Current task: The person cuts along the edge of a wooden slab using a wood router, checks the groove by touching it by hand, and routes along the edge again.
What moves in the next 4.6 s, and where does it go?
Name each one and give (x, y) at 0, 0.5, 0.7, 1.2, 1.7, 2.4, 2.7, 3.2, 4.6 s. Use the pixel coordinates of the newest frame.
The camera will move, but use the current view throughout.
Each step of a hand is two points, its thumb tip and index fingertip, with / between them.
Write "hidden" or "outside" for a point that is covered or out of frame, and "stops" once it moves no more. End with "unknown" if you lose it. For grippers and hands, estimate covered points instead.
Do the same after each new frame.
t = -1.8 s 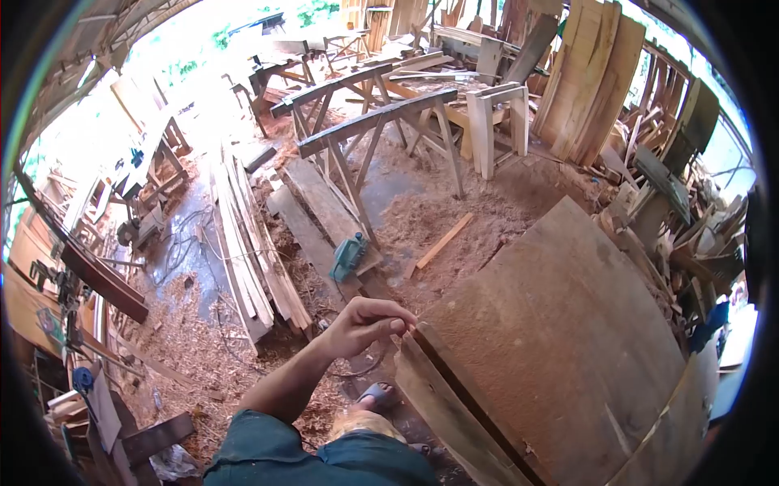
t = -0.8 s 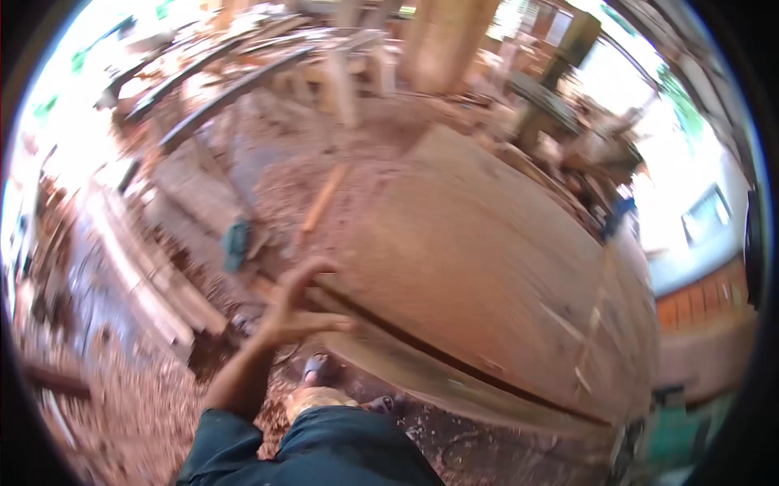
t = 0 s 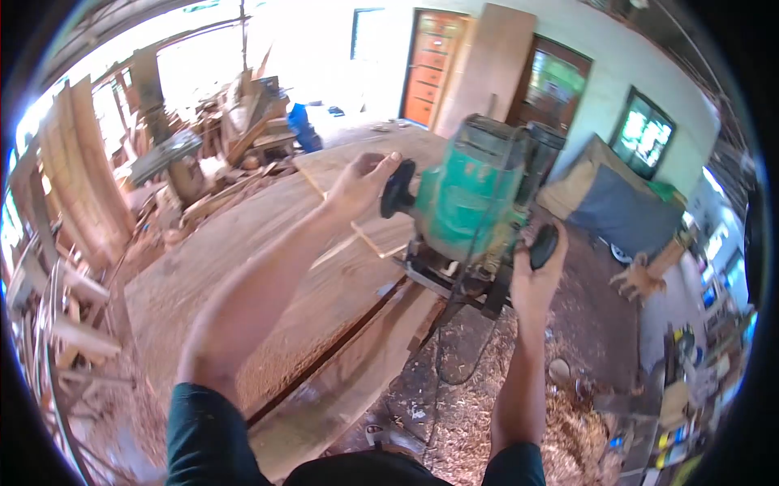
green plunge wood router: (469, 207) (481, 213) (485, 214) (489, 216) (479, 211) (483, 213) (484, 212) (484, 211) (494, 215)
left hand: (393, 162)/(387, 166) (419, 180)/(412, 176) stops
right hand: (526, 246)/(554, 222) (552, 233)/(531, 237) (555, 231)/(531, 237) (583, 185)/(584, 179) (440, 82)/(458, 80) (523, 128)/(534, 129) (525, 124)/(554, 145) (528, 127)/(565, 142) (542, 123)/(563, 136)

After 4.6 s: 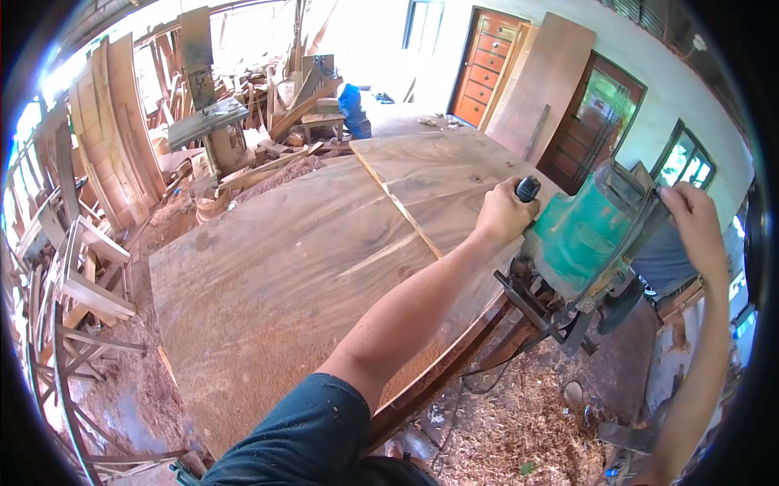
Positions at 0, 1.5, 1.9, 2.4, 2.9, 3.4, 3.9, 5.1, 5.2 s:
right hand: (667, 187)/(674, 198) (659, 193)/(672, 214) (665, 195)/(671, 203) (665, 194)/(668, 202) (663, 193)/(654, 183) (660, 181)/(660, 192) (664, 176)/(668, 202) (658, 188)/(657, 189) (651, 186)/(663, 195)

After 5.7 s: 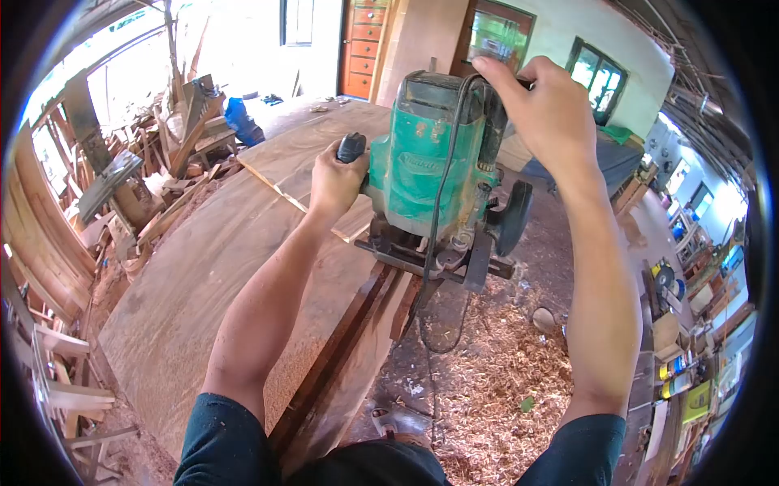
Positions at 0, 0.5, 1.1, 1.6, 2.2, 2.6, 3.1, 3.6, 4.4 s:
green plunge wood router: (432, 174) (434, 179) (501, 201) outside outside outside outside outside outside
left hand: (366, 154)/(359, 150) (371, 151)/(362, 147) (386, 171)/(366, 165) outside outside/(123, 470) (117, 444)/(121, 426) (128, 426)/(134, 405) (119, 428)/(134, 404) (138, 398)/(149, 377)
right hand: (486, 71)/(527, 86) (505, 204)/(521, 191) (563, 255)/(581, 220) outside/(585, 481) outside outside outside outside outside

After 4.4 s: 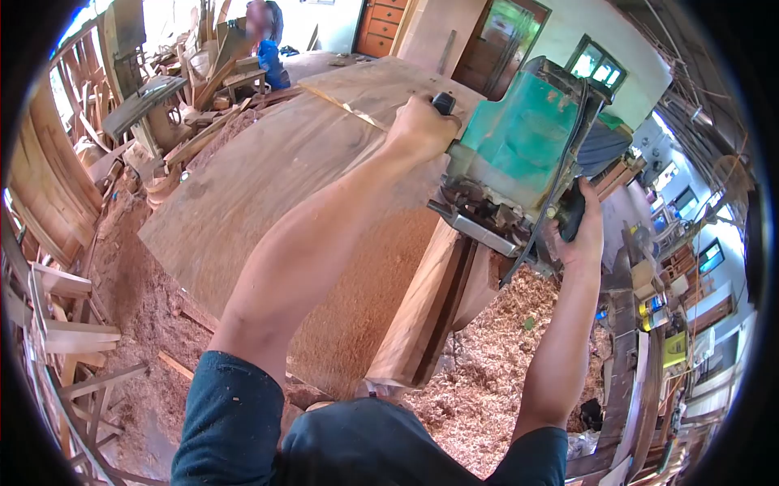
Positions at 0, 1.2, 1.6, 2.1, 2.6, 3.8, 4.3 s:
green plunge wood router: (521, 152) (519, 161) (516, 164) (516, 166) (518, 168) (510, 170) (512, 171)
left hand: (450, 119)/(436, 120) (448, 126)/(436, 118) (448, 128)/(436, 121) (448, 129)/(436, 121) (448, 129)/(435, 126) (428, 220)/(413, 205) (456, 230)/(454, 226)
right hand: (585, 177)/(573, 179) (580, 193)/(571, 193) (580, 198)/(571, 196) (577, 201)/(570, 198) (577, 205)/(570, 201) (563, 214)/(568, 211) (562, 216)/(569, 214)

